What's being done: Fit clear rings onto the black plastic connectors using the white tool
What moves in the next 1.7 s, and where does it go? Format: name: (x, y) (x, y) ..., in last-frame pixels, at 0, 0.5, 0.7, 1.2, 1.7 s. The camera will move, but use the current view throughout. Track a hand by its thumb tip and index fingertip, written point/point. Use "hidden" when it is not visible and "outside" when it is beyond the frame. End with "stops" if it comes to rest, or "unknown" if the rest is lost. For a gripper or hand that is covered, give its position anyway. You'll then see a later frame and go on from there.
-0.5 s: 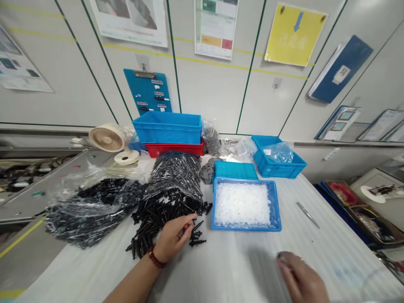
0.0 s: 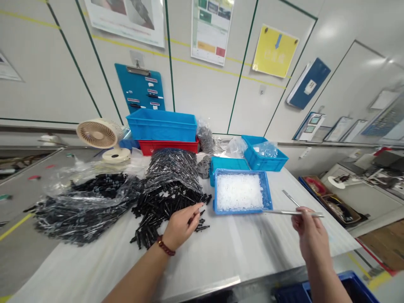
slim silver-white rod tool: (293, 213) (254, 199) (252, 198) (250, 199) (249, 202)
right hand: (302, 209)/(295, 211) (265, 197)/(260, 197) (262, 194)/(257, 196) (262, 193)/(257, 196) (258, 196)/(254, 199)

